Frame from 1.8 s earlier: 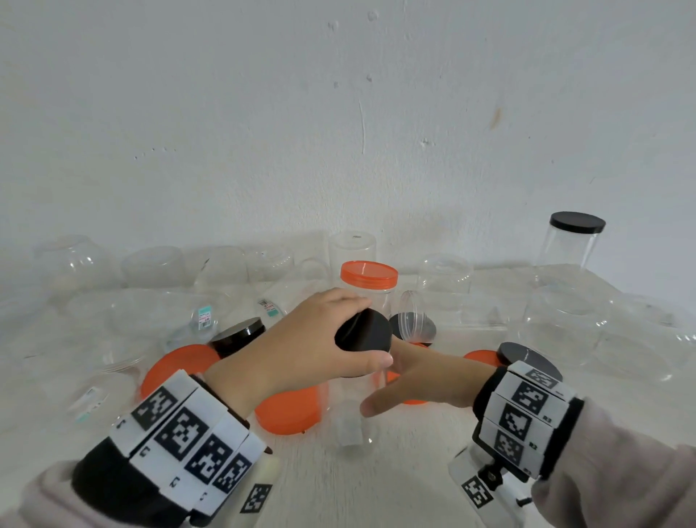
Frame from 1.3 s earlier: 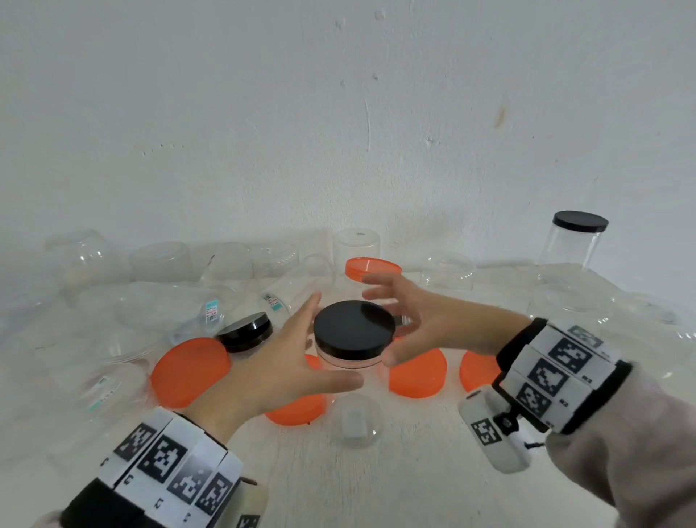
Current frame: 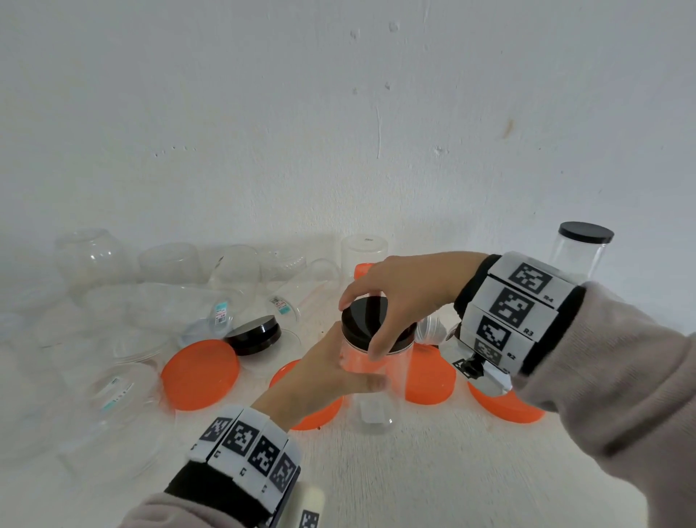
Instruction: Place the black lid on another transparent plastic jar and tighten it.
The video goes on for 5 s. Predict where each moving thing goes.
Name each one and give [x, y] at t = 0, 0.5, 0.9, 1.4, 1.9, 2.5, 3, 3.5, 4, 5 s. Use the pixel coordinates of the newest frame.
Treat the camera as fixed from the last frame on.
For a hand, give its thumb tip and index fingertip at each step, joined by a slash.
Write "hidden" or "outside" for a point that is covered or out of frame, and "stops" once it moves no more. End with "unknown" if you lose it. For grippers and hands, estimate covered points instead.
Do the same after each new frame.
left hand: [394, 380]/[375, 309] [394, 380]/[375, 309] [395, 380]/[375, 309] [396, 380]/[376, 309] [397, 380]/[377, 310] [397, 380]/[375, 311] [397, 381]/[378, 313] [398, 382]/[378, 313] [397, 381]/[378, 314] [393, 382]/[372, 326]
right hand: [363, 361]/[336, 315] [377, 358]/[337, 309] [365, 362]/[352, 310] [368, 362]/[353, 310] [357, 353]/[354, 307] [363, 360]/[340, 302] [368, 357]/[341, 296] [363, 354]/[343, 300] [367, 355]/[343, 301] [339, 337]/[345, 298]

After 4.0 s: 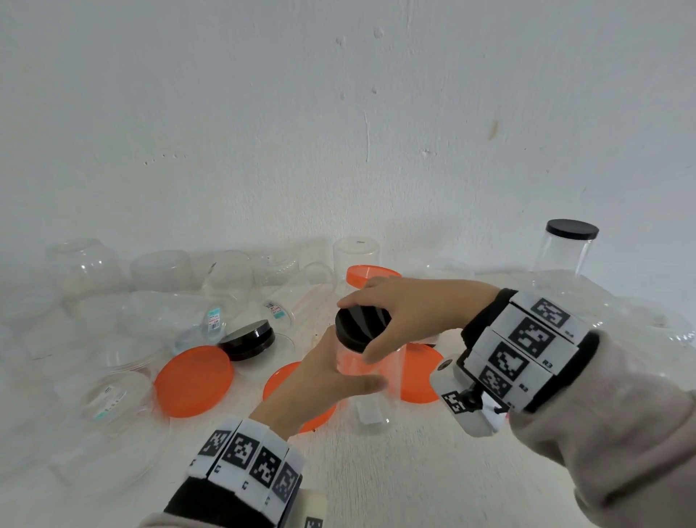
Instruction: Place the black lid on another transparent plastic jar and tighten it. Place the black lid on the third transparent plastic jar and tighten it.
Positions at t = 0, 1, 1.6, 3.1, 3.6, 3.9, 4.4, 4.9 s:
black screw lid: [369, 329] [361, 324] [365, 324] [515, 228] [507, 219] [514, 221] stops
tall transparent plastic jar: [370, 385] [370, 383] [371, 383] [510, 260] [506, 255] stops
black screw lid: [246, 335] [246, 335] [246, 335] [246, 335] [246, 335] [246, 335] [246, 335] [266, 330]
tall transparent plastic jar: [425, 327] [425, 327] [425, 327] [425, 327] [425, 327] [425, 327] [465, 301] [464, 277]
left hand: [389, 380]/[370, 315] [386, 382]/[364, 327] [386, 392]/[365, 334] unknown
right hand: [358, 356]/[334, 304] [331, 338]/[336, 300] [337, 337]/[343, 297] [509, 248]/[519, 221] [496, 243]/[507, 228] [449, 271]/[440, 243] [443, 341]/[416, 290] [451, 337]/[430, 270]

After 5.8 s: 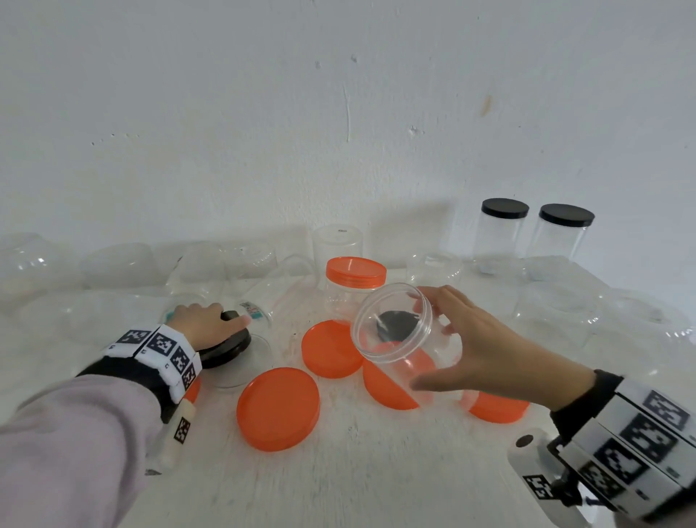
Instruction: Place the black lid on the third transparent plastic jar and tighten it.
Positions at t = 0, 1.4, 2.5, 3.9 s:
black screw lid: [225, 341] [361, 329] [348, 337] [348, 339]
tall transparent plastic jar: [409, 342] [352, 391] stops
left hand: [246, 316]/[216, 316] [391, 355]/[372, 296] [369, 400]/[349, 318] [369, 400]/[351, 320]
right hand: [403, 387]/[398, 294] [345, 410]/[347, 321] [325, 374]/[308, 307] [330, 378]/[297, 330]

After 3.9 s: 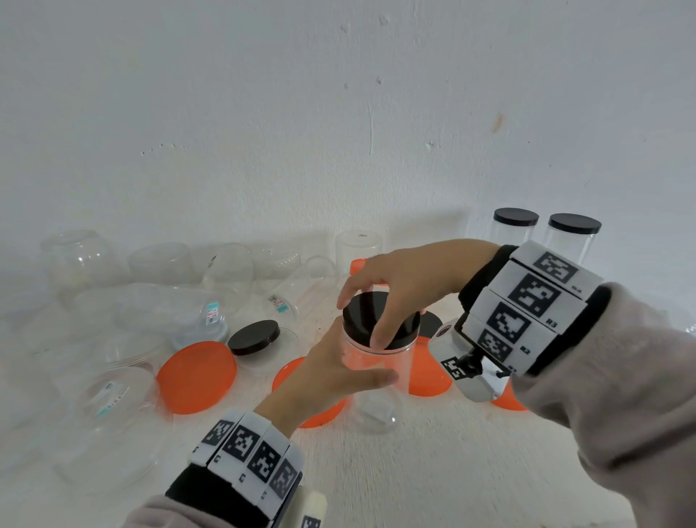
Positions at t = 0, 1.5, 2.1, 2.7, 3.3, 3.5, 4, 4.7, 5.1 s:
right hand: [368, 350]/[336, 311] [388, 361]/[338, 303] [360, 358]/[362, 311] [367, 364]/[353, 311] [371, 362]/[348, 304] [366, 360]/[361, 316] [365, 359]/[365, 321] [388, 363]/[345, 318] [361, 361]/[379, 318]

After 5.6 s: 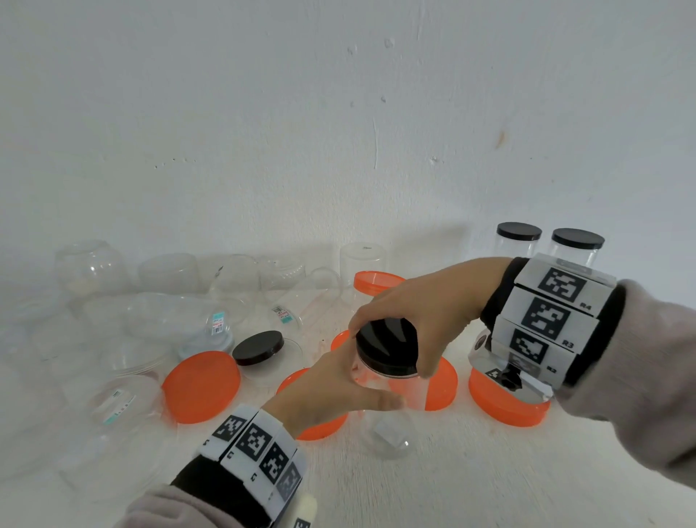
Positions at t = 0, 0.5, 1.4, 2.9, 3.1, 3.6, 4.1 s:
right hand: [418, 374]/[350, 335] [394, 379]/[347, 327] [363, 375]/[367, 331] [373, 372]/[351, 326] [383, 375]/[343, 331] [389, 381]/[349, 331] [386, 374]/[353, 323]

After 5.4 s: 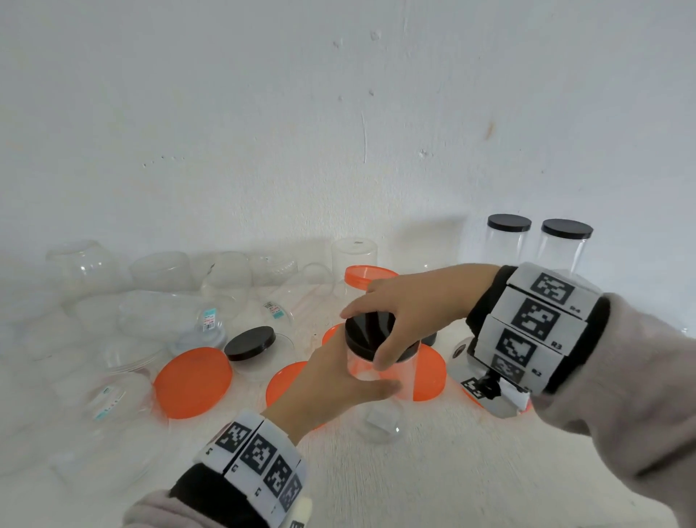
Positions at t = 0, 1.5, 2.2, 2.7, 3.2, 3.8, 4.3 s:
black screw lid: [382, 335] [383, 335] [381, 336] [374, 331] [375, 330] [511, 256] [538, 236]
tall transparent plastic jar: [381, 394] [382, 393] [381, 394] [381, 392] [382, 393] [473, 305] [512, 287]
left hand: [404, 385]/[385, 321] [407, 385]/[384, 318] [405, 385]/[383, 318] [399, 386]/[386, 322] [401, 386]/[388, 317] [365, 387]/[352, 341] [422, 383]/[404, 339]
right hand: [365, 363]/[336, 312] [347, 360]/[349, 317] [359, 359]/[343, 313] [352, 351]/[360, 321] [351, 353]/[355, 308] [501, 276]/[484, 232] [525, 256]/[533, 223]

